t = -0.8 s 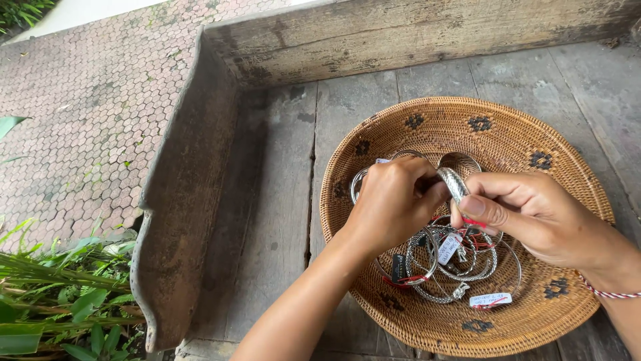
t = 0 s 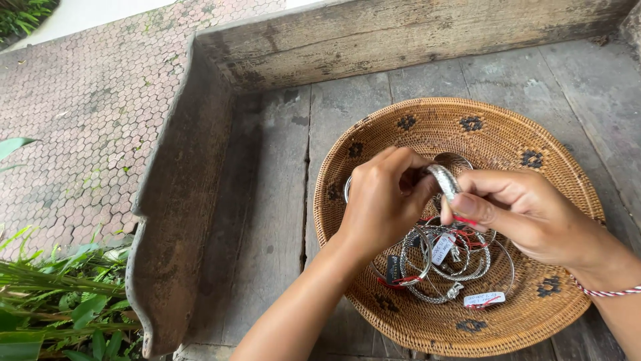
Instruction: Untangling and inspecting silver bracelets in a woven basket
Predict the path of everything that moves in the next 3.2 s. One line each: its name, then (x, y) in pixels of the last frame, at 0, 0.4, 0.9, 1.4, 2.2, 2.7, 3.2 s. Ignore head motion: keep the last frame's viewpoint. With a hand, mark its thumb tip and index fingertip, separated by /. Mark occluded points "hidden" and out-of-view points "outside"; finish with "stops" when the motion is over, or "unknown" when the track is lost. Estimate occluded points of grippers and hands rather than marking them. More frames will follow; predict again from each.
wide silver bangle with red string: (446, 187) (444, 193) (433, 188) (429, 202) (466, 205) (446, 196) (468, 179)
left hand: (432, 181)/(426, 174) (431, 179)/(438, 168) (406, 173)/(417, 157) (414, 183)/(433, 168) (464, 194)/(451, 186) (446, 180)/(429, 172) (449, 172)/(443, 157)
right hand: (456, 204)/(446, 226) (448, 198)/(449, 227) (451, 185)/(439, 201) (436, 206)/(448, 217) (465, 162)/(464, 180) (444, 259)/(436, 133) (470, 232)/(447, 161)

